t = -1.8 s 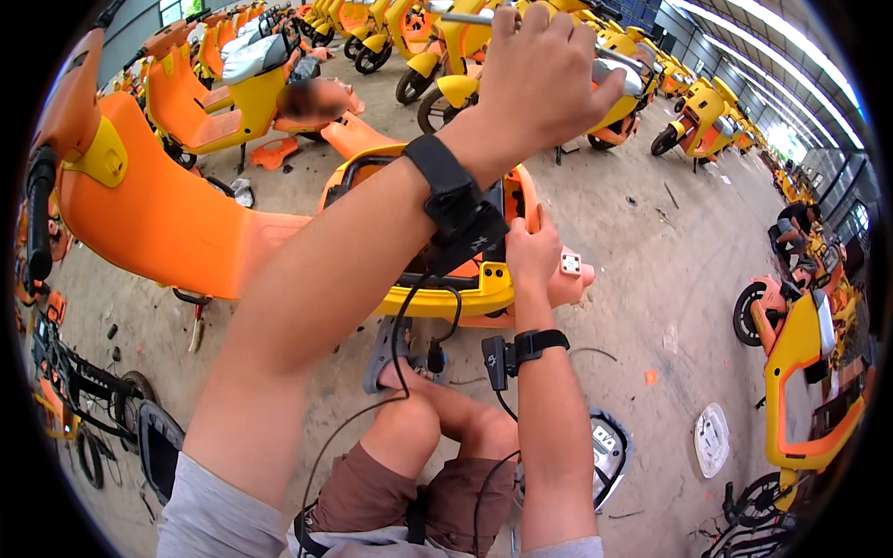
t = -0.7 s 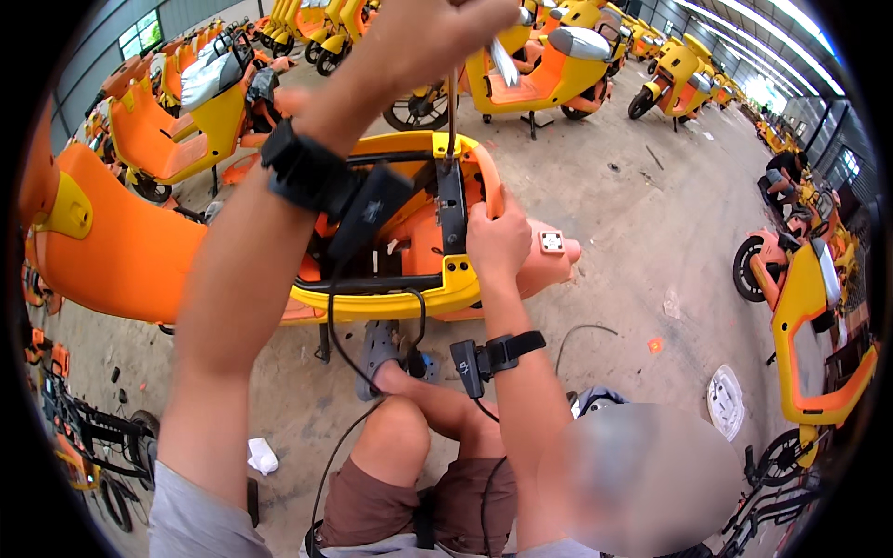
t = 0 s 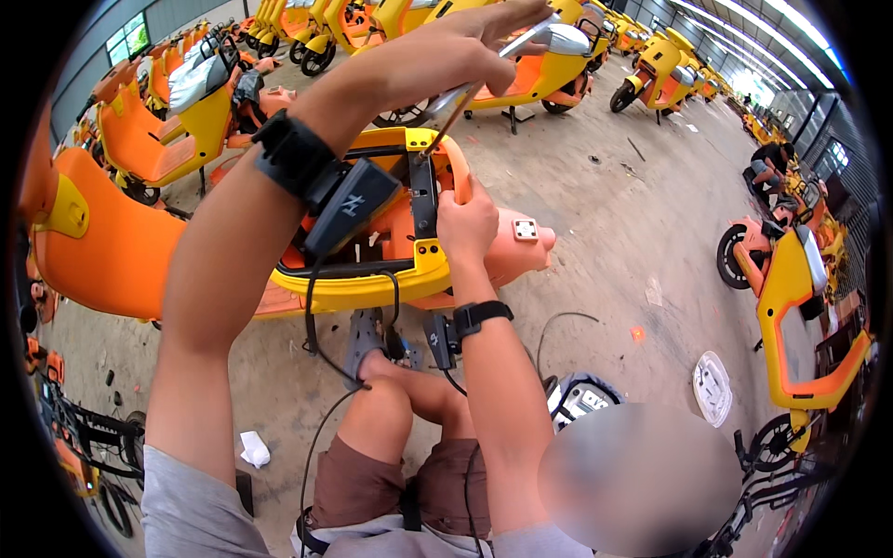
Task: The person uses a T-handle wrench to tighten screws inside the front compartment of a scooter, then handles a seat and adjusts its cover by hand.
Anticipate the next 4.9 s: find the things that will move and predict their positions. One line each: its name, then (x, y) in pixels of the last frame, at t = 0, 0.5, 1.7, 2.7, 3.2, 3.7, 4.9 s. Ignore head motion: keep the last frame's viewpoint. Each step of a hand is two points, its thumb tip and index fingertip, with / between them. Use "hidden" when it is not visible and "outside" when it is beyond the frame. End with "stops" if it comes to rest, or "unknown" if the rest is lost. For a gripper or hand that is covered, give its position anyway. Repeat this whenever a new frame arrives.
metal T-handle wrench: (458, 106) (467, 294) (557, 536) stops
scooter seat with grey and silver cover: (583, 402) (583, 402) (583, 402) (583, 402) (583, 402) (583, 402) (579, 434)
left hand: (517, 77)/(543, 18) (459, 374)/(556, 328) (407, 315)/(427, 315) (388, 334)/(406, 330) (409, 341)/(425, 341) (383, 361)/(402, 361) (390, 340)/(406, 344)
right hand: (453, 192)/(472, 175) (510, 386)/(502, 303) outside (538, 526)/(546, 499) (547, 517)/(556, 487) (532, 528)/(539, 498) (576, 452)/(586, 460)

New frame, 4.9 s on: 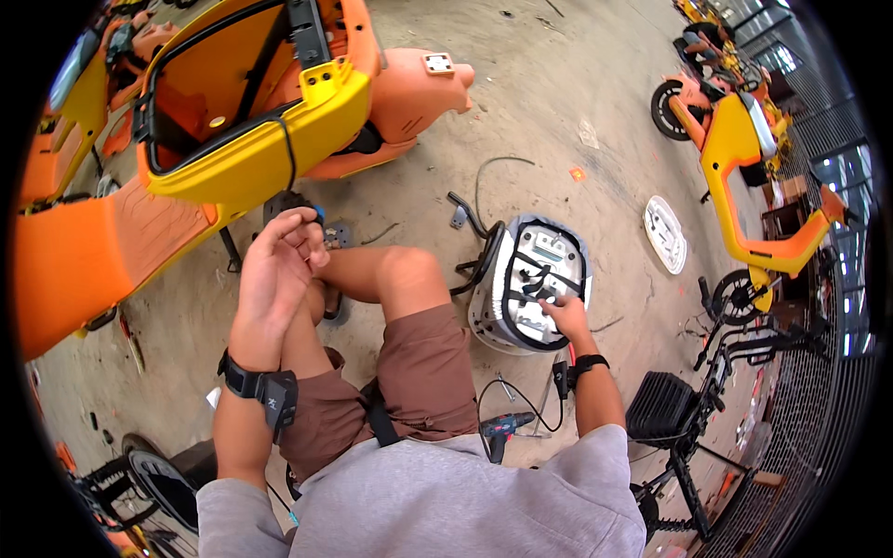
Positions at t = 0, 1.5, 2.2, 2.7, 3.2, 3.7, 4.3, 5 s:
scooter seat with grey and silver cover: (540, 282) (405, 320) (416, 321) stops
left hand: (291, 215)/(311, 213) (331, 377)/(307, 335) (489, 405)/(490, 383) (487, 405)/(496, 376) (479, 404)/(491, 380) (479, 406)/(490, 384) (471, 400)/(487, 386) (456, 373)/(462, 356)
right hand: (540, 304)/(553, 311) (522, 409)/(517, 408) (535, 347)/(504, 362) (507, 402)/(515, 395) (500, 416)/(504, 397) (494, 405)/(501, 390) (489, 411)/(495, 403) (523, 380)/(520, 369)

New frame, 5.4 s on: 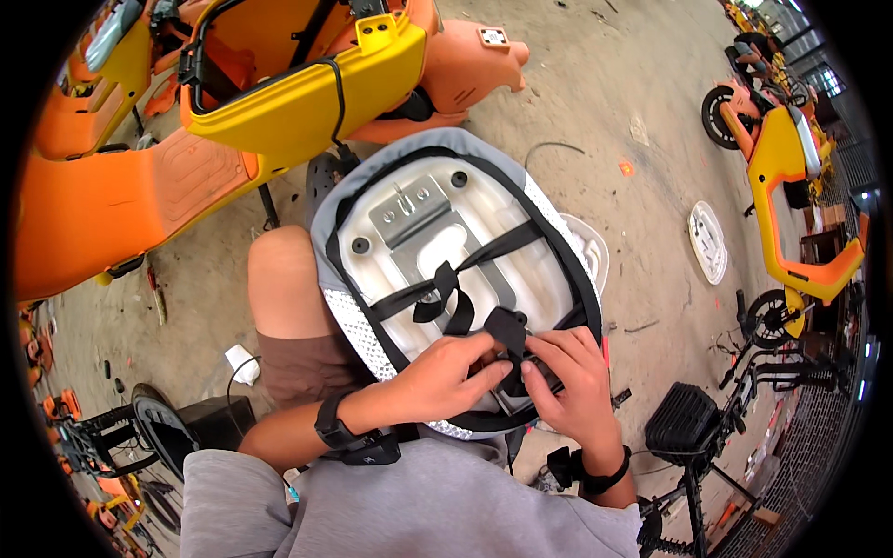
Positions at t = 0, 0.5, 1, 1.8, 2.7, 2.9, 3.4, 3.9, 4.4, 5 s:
left hand: (505, 371)/(498, 362) (450, 303)/(464, 270) (440, 291)/(452, 265) (431, 286)/(442, 259) (458, 306)/(460, 289) (460, 309)/(463, 270) (454, 295)/(453, 264) (448, 291)/(445, 268) (460, 305)/(451, 289) (463, 301)/(461, 289)
right hand: (527, 367)/(527, 341) (561, 279)/(598, 228) (586, 233)/(591, 270) (521, 302)/(527, 254) (472, 317)/(480, 288) (493, 305)/(486, 299) (485, 311)/(484, 293) (474, 307)/(478, 292) (483, 307)/(489, 303) (489, 305)/(488, 295)

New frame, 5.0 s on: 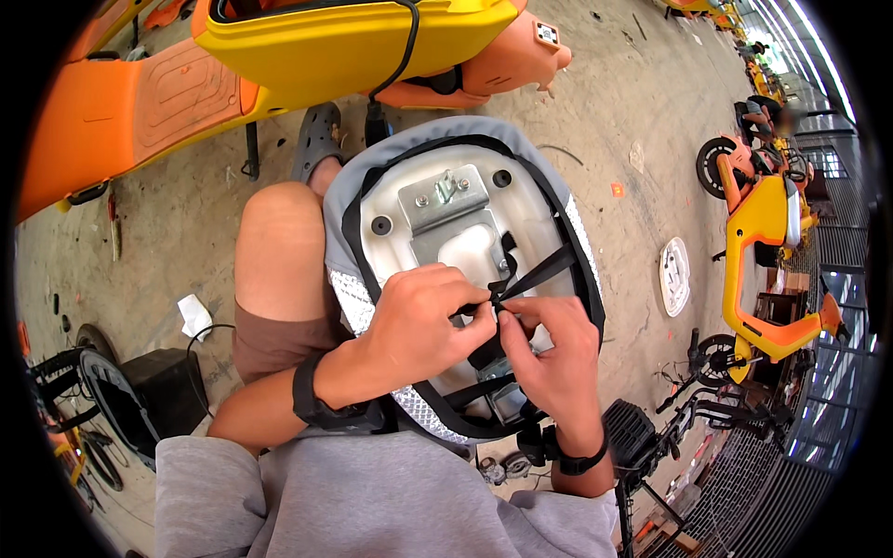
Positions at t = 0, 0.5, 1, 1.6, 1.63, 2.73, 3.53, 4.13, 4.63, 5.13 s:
left hand: (483, 308)/(483, 296) (481, 305)/(478, 292) (483, 298)/(482, 290) (479, 282)/(477, 285) (478, 283)/(476, 285) (476, 313)/(484, 296) (493, 292)/(507, 317) (485, 306)/(490, 318) (490, 322)/(492, 315) (487, 321)/(491, 330)
right hand: (508, 317)/(512, 307) (512, 314)/(514, 303) (522, 298)/(522, 292) (503, 305)/(503, 298) (503, 304)/(503, 297) (505, 326)/(505, 315) (514, 296)/(518, 284) (515, 277)/(521, 271) (515, 325)/(517, 316) (508, 323)/(515, 316)

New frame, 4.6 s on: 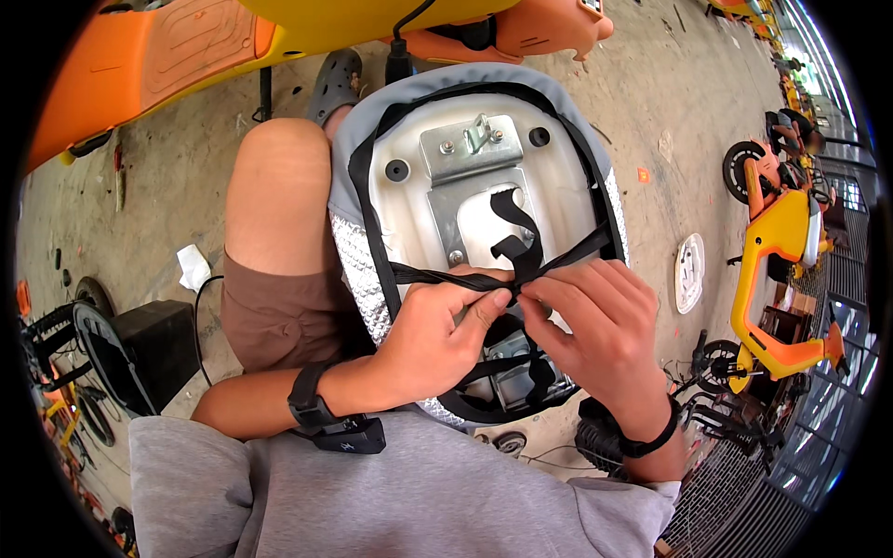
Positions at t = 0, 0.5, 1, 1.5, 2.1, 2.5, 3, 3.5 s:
left hand: (507, 295)/(508, 287) (505, 293)/(506, 303) (502, 299)/(506, 297) (502, 300)/(509, 290) (503, 304)/(508, 289) (501, 311)/(504, 297) (493, 266)/(494, 248) (504, 253)/(499, 273)
right hand: (535, 301)/(540, 290) (528, 298)/(537, 291) (522, 305)/(540, 293) (534, 310)/(534, 292) (532, 302)/(541, 288) (530, 280)/(536, 275) (520, 276)/(531, 250) (544, 226)/(544, 217)

